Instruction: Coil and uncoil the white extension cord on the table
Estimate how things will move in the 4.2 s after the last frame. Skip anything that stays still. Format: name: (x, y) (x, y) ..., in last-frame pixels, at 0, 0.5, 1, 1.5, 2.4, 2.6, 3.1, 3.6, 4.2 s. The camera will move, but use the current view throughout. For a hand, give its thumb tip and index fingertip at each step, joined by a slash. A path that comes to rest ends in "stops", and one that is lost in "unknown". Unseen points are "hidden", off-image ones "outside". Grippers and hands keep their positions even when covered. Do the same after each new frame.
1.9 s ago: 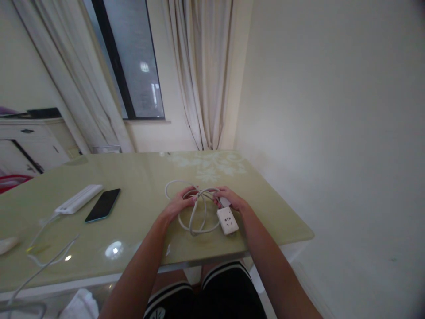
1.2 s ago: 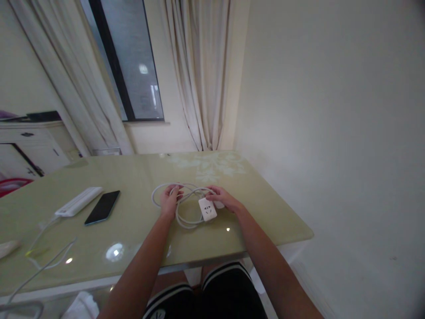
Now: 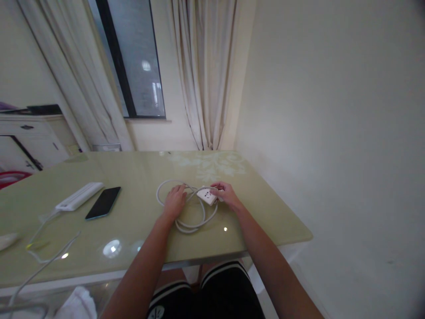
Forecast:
white extension cord: (199, 199) (195, 199) (200, 197) (199, 199) (192, 203) (191, 203) (192, 202) (197, 195) (200, 189)
left hand: (184, 193)/(187, 186) (179, 187)/(179, 186) (187, 192)/(192, 183) (192, 194)/(199, 184) (192, 196)/(188, 186) (191, 197)/(186, 186) (196, 198)/(190, 187) (201, 197)/(194, 187) (139, 185)/(142, 188)
right hand: (210, 191)/(211, 187) (205, 196)/(206, 190) (212, 186)/(215, 182) (206, 193)/(210, 186) (206, 192)/(208, 185) (202, 197)/(202, 188) (203, 196)/(205, 197) (211, 185)/(211, 187) (240, 180)/(241, 180)

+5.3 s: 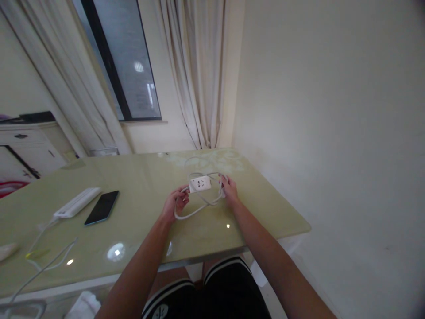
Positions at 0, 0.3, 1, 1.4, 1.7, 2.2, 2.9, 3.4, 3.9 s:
white extension cord: (201, 188) (199, 195) (202, 196) (203, 196) (200, 196) (190, 192) (210, 190) stops
left hand: (184, 195)/(189, 188) (181, 189)/(185, 194) (189, 192)/(190, 193) (193, 195)/(193, 195) (191, 203)/(191, 197) (167, 185)/(169, 187) (151, 188)/(150, 188) (169, 187)/(170, 190) (149, 191)/(148, 187)
right hand: (221, 176)/(218, 177) (205, 191)/(205, 188) (216, 181)/(214, 180) (219, 181)/(217, 180) (215, 183)/(213, 183) (215, 182)/(212, 181) (235, 175)/(236, 176) (233, 175)/(231, 177) (258, 138)/(261, 133)

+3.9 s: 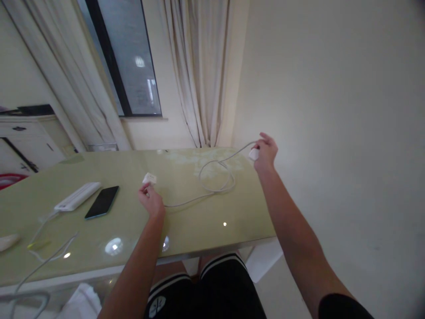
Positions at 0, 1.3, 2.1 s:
white extension cord: (209, 190) (205, 172) (196, 178)
left hand: (149, 187)/(148, 184) (98, 157)/(94, 154) (180, 187)/(185, 183)
right hand: (258, 139)/(260, 134) (274, 111)/(276, 109) (242, 112)/(247, 118)

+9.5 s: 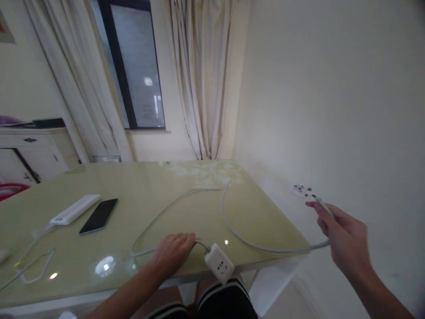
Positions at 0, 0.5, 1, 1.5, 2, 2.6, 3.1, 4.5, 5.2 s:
white extension cord: (216, 190) (229, 188) (218, 184) (209, 181) (211, 181) (208, 182) (210, 175) (209, 174) (199, 177)
left hand: (191, 243)/(193, 244) (176, 203)/(176, 203) (188, 211)/(199, 213) (144, 211)/(145, 218) (115, 238)/(124, 241) (158, 235)/(166, 228) unknown
right hand: (315, 204)/(308, 201) (365, 216)/(359, 205) (237, 232)/(228, 221) (204, 219)/(202, 213) (229, 191)/(229, 192) (235, 181)/(232, 177) (187, 218)/(186, 212) (195, 208)/(191, 204) (208, 194)/(208, 200)

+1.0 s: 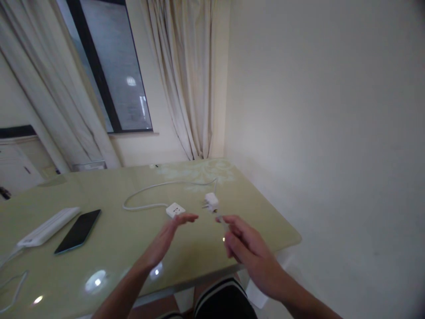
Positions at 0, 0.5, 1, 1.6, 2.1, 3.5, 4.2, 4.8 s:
white extension cord: (206, 184) (199, 182) (202, 182) (196, 183) (200, 176) (199, 175) (188, 178) (188, 182)
left hand: (177, 216)/(190, 216) (126, 221)/(129, 229) (91, 256)/(103, 258) (142, 246)/(152, 238) unknown
right hand: (227, 234)/(218, 222) (196, 221)/(195, 215) (221, 190)/(221, 190) (227, 179)/(224, 175) (178, 223)/(177, 216) (186, 211)/(183, 207) (199, 195)/(200, 201) (189, 204)/(190, 207)

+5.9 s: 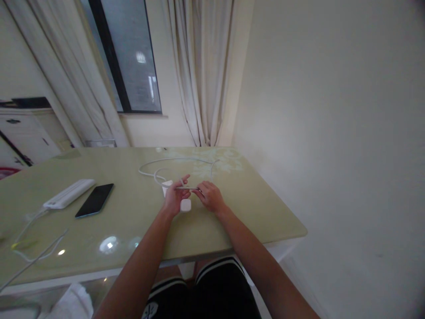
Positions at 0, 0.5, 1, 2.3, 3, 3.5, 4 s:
white extension cord: (186, 164) (187, 170) (190, 169) (188, 173) (176, 173) (171, 180) (177, 179)
left hand: (184, 183)/(189, 175) (193, 186)/(199, 181) (190, 181)/(191, 181) (195, 183)/(200, 185) (148, 175)/(149, 183) (139, 176)/(144, 182) (148, 176)/(156, 184)
right hand: (192, 191)/(198, 192) (191, 197)/(194, 197) (197, 187)/(200, 187) (196, 189)/(194, 184) (180, 201)/(177, 198) (195, 188)/(199, 192) (199, 185)/(202, 189)

